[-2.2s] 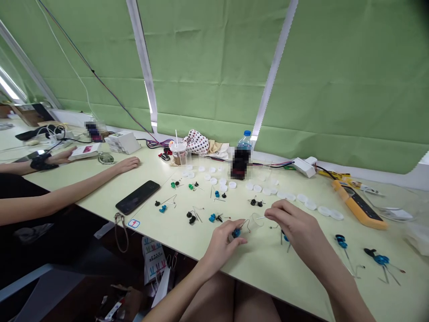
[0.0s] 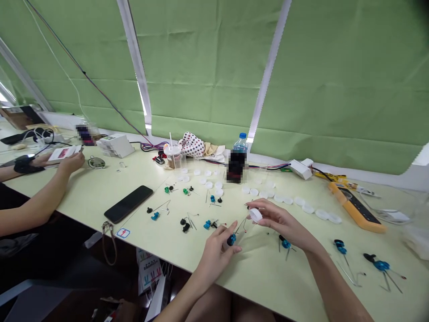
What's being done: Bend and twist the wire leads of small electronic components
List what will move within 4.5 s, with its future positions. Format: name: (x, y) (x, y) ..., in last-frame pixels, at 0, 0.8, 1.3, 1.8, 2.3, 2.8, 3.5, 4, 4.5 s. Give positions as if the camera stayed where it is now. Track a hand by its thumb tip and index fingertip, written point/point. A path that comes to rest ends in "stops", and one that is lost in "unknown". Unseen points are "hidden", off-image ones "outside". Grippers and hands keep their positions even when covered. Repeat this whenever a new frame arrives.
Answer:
clear plastic tube with blue parts: (237, 233) (236, 229) (236, 231) (237, 233) (237, 231) (239, 235) (244, 185) (239, 178) (241, 178)
white round cap: (255, 215) (244, 210) (241, 216) (241, 218) (241, 222) (243, 224) (248, 174) (240, 168) (244, 168)
left hand: (239, 247)/(237, 221) (237, 245)/(236, 227) (237, 248)/(239, 238) (234, 250)/(239, 234) (231, 248)/(240, 235) (235, 251)/(241, 235) (231, 242)/(225, 222) (231, 242)/(229, 225) (232, 242)/(236, 237)
right hand: (261, 217)/(249, 207) (248, 218)/(239, 204) (244, 226)/(237, 211) (238, 236)/(239, 212) (233, 239)/(242, 220) (250, 233)/(240, 216) (246, 183)/(244, 171) (236, 172)/(239, 167) (256, 170)/(250, 161)

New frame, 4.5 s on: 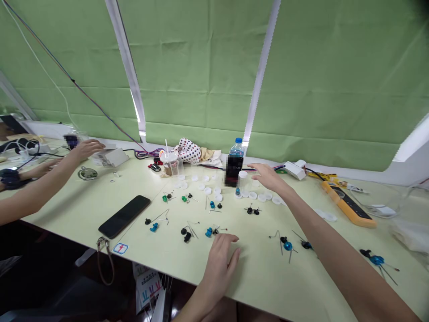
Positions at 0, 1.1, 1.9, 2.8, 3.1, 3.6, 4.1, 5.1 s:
black round component: (250, 211) (250, 211) (251, 209) hidden hidden (249, 246) (245, 242) (244, 242)
bent metal wire: hidden hidden hidden hidden hidden (257, 242) (254, 242) (262, 216)
left hand: (236, 250)/(240, 244) (244, 256)/(248, 260) (244, 258)/(249, 262) (238, 253)/(243, 241) (242, 257)/(244, 245) (247, 248)/(252, 243) (246, 243)/(248, 237) (239, 231)/(248, 230)
right hand: (254, 174)/(248, 166) (267, 200)/(263, 202) (251, 210)/(253, 211) (248, 242)/(248, 245) (248, 249)/(248, 251) (262, 227)/(256, 231) (261, 238)/(261, 244) (268, 218)/(265, 223)

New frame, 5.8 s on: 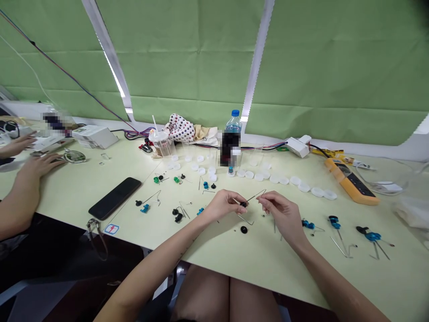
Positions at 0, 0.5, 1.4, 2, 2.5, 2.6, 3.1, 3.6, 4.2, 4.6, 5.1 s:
black round component: (243, 205) (242, 206) (242, 210) (233, 190) (234, 191) (233, 192) (238, 199) (238, 205) stops
bent metal wire: (256, 194) (255, 195) (252, 202) (232, 182) (234, 182) (233, 182) (238, 191) (240, 196) stops
bent metal wire: (248, 222) (248, 222) (248, 222) (248, 222) (248, 222) (248, 222) (244, 221) (252, 208) (252, 207) (255, 214) (252, 225)
left hand: (247, 212)/(248, 206) (247, 214)/(249, 207) (248, 210)/(251, 207) (235, 186)/(237, 185) (238, 190)/(238, 188) (237, 189)/(238, 189) (241, 205)/(242, 203) (239, 210)/(239, 201) (235, 229)/(239, 236) (233, 217)/(229, 216) (233, 215)/(224, 212)
right hand: (262, 201)/(260, 203) (261, 200)/(259, 203) (261, 203)/(253, 205) (242, 224)/(239, 223) (250, 211)/(244, 216) (249, 213)/(244, 217) (250, 217)/(251, 224) (255, 210)/(254, 211) (256, 209)/(254, 211) (257, 215)/(255, 219) (252, 226)/(249, 229)

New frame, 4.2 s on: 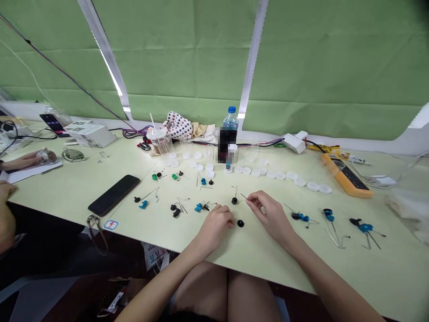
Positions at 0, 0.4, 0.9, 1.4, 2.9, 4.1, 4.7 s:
black round component: (235, 200) (235, 200) (235, 200) (235, 200) hidden (237, 184) (235, 186)
bent metal wire: (236, 191) (236, 191) (236, 191) (236, 191) hidden (237, 174) (236, 174)
bent metal wire: (245, 197) (244, 202) (237, 214) (238, 209) (245, 200) (254, 192) (248, 194)
left hand: (232, 222)/(236, 229) (229, 210)/(226, 209) (229, 208)/(221, 206) (232, 205)/(228, 202) (242, 198)/(242, 196) (240, 189)/(243, 185) (240, 191)/(244, 184)
right hand: (251, 202)/(250, 205) (252, 208)/(250, 211) (247, 218)/(244, 221) (245, 215)/(243, 219) (250, 205)/(249, 208) (256, 196)/(256, 199) (251, 200)/(251, 202)

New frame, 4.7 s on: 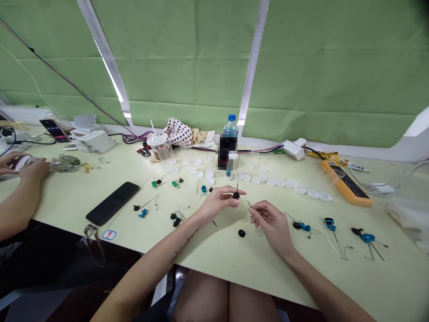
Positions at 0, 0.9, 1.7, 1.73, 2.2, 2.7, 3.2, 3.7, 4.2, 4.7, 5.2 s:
black round component: (236, 196) (240, 200) (240, 202) (240, 202) (239, 203) stops
bent metal wire: (237, 184) (238, 189) (244, 190) (244, 190) (246, 194) (246, 196) (246, 201) (247, 201) (241, 192) (243, 196) (232, 191)
left hand: (241, 202)/(245, 194) (242, 205)/(242, 201) (243, 207)/(243, 201) (243, 207)/(243, 202) (243, 209)/(242, 203) (244, 209)/(242, 206) (243, 210)/(244, 206) (243, 210)/(244, 209) (240, 204)/(240, 205) (244, 208)/(243, 207) (241, 203)/(240, 203)
right hand: (252, 211)/(253, 213) (254, 212)/(251, 215) (255, 213)/(248, 212) (255, 213)/(248, 211) (256, 212)/(248, 211) (253, 209)/(250, 214) (251, 209)/(249, 215) (253, 210)/(250, 212) (251, 210)/(244, 209) (254, 206)/(250, 203) (253, 211)/(249, 209)

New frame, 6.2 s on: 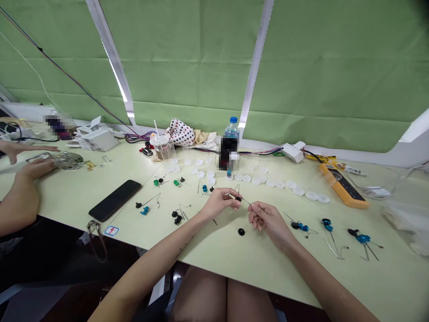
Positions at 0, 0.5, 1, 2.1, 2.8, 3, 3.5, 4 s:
bent metal wire: (239, 189) (241, 186) (238, 188) (242, 191) (246, 194) (245, 193) (239, 189) (239, 191)
left hand: (241, 203)/(242, 200) (241, 204)/(241, 196) (243, 210)/(237, 201) stops
right hand: (254, 204)/(249, 213) (255, 203)/(250, 210) (254, 207)/(249, 212) (254, 206)/(252, 209) (253, 209)/(245, 206) (255, 206)/(250, 207) (254, 210)/(245, 201) (255, 210)/(248, 199)

